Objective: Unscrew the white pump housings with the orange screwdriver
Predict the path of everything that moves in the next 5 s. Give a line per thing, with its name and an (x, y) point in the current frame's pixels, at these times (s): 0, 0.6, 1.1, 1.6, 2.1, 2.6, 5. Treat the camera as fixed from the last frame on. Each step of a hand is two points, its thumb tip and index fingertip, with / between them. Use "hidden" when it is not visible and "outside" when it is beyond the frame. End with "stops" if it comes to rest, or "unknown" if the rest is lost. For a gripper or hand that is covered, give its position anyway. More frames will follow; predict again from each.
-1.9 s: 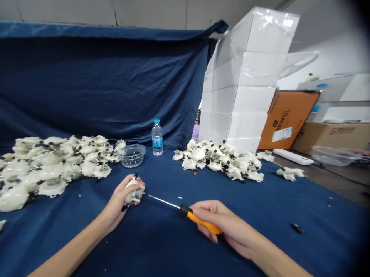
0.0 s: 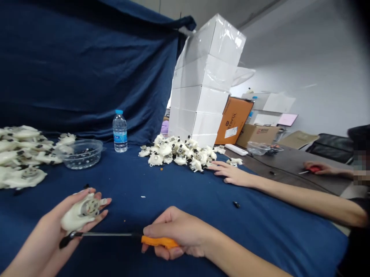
orange and black screwdriver: (139, 238) (136, 237) (132, 229) (132, 231) (134, 231) (129, 233) (142, 214)
white pump housing: (81, 212) (77, 204) (74, 205) (76, 203) (73, 206) (68, 204) hidden
left hand: (90, 191)/(94, 188) (89, 189)/(88, 180) (86, 187)/(87, 182) (88, 182)/(90, 184) (84, 183)/(90, 183) (83, 184)/(83, 181) (239, 175)/(240, 173)
right hand: (145, 229)/(143, 250) (141, 231)/(140, 253) (145, 224)/(136, 230) (139, 244)/(137, 225) (144, 245)/(136, 229) (137, 248)/(137, 246) (157, 214)/(155, 217)

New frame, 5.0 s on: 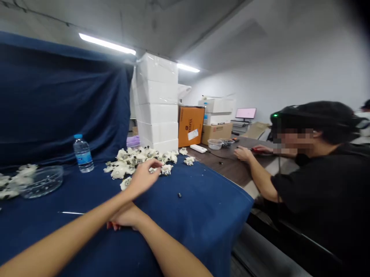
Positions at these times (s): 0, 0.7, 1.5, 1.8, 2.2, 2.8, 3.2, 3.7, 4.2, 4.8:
orange and black screwdriver: (87, 215) (94, 219) (95, 216) (94, 217) (96, 218) (96, 218) (95, 217) (105, 205) (93, 210) (91, 212)
white pump housing: (126, 183) (126, 183) (126, 183) (126, 183) (132, 181) (88, 192) (61, 201) (47, 218) (44, 222) (45, 225)
left hand: (160, 169)/(164, 168) (123, 176)/(125, 179) (106, 181)/(108, 182) (90, 179)/(93, 180) (130, 183)/(131, 172) (92, 182)/(96, 183) (63, 194)/(72, 187) (47, 198)/(56, 201) (48, 199)/(54, 204) (47, 202)/(54, 204)
right hand: (101, 212)/(102, 216) (94, 227)/(98, 224) (96, 221)/(99, 220) (97, 222)/(100, 221) (97, 224)/(100, 222) (98, 223)/(99, 221) (98, 219)/(100, 220) (103, 207)/(108, 210) (90, 214)/(97, 212) (89, 216)/(95, 214)

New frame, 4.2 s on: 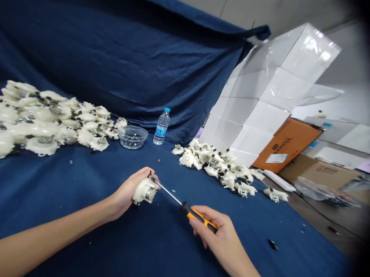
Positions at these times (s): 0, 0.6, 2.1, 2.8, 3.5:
orange and black screwdriver: (187, 209) (185, 210) (184, 213) (185, 211) (181, 215)
left hand: (153, 170)/(155, 177) (152, 172)/(152, 176) (152, 174)/(153, 185) stops
right hand: (190, 216)/(186, 211) (189, 217)/(186, 214) (194, 219)/(188, 208) (192, 219)/(186, 209) (187, 229)/(185, 214)

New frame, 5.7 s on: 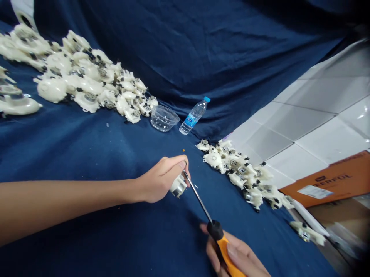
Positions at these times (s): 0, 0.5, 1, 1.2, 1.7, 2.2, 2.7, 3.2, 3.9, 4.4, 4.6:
orange and black screwdriver: hidden (214, 228) (221, 227) (227, 225) (213, 236) (206, 234) (203, 233) (213, 244) (205, 239) (211, 239) (213, 245)
white pump housing: (179, 185) (178, 185) (181, 181) (182, 180) (178, 174) (180, 177) (178, 179) (186, 183) (183, 181) stops

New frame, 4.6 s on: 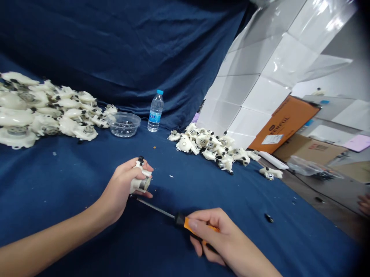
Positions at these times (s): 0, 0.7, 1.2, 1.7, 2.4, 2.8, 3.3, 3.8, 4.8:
orange and black screwdriver: (181, 220) (182, 217) (180, 219) (180, 220) (183, 218) (180, 220) (179, 212) (182, 211) (209, 194)
left hand: (148, 175)/(152, 169) (148, 172)/(149, 168) (151, 177)/(152, 173) (149, 174)/(149, 171) (150, 175)/(152, 172) (150, 175)/(151, 173) (146, 169)/(148, 167) (146, 166)/(147, 164) unknown
right hand: (186, 218)/(189, 243) (186, 228)/(182, 207) (184, 227)/(184, 228) (188, 217)/(181, 216) (193, 205)/(184, 210) (187, 227)/(185, 217) (186, 217)/(180, 211) (193, 222)/(186, 212) (225, 188)/(213, 193)

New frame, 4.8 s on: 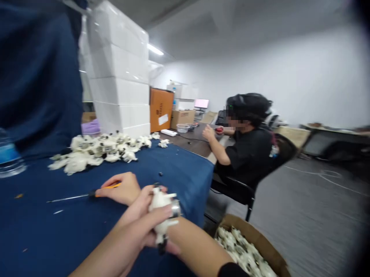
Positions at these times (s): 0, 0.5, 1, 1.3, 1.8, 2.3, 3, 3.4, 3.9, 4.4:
orange and black screwdriver: (95, 193) (100, 191) (105, 190) (102, 190) (103, 186) (104, 170) (41, 204) (32, 215) (17, 230) (22, 236)
white pump housing: (76, 163) (76, 163) (76, 163) (83, 160) (77, 163) (18, 207) outside outside outside outside
left hand: (172, 203)/(166, 191) (231, 222)/(224, 199) unknown

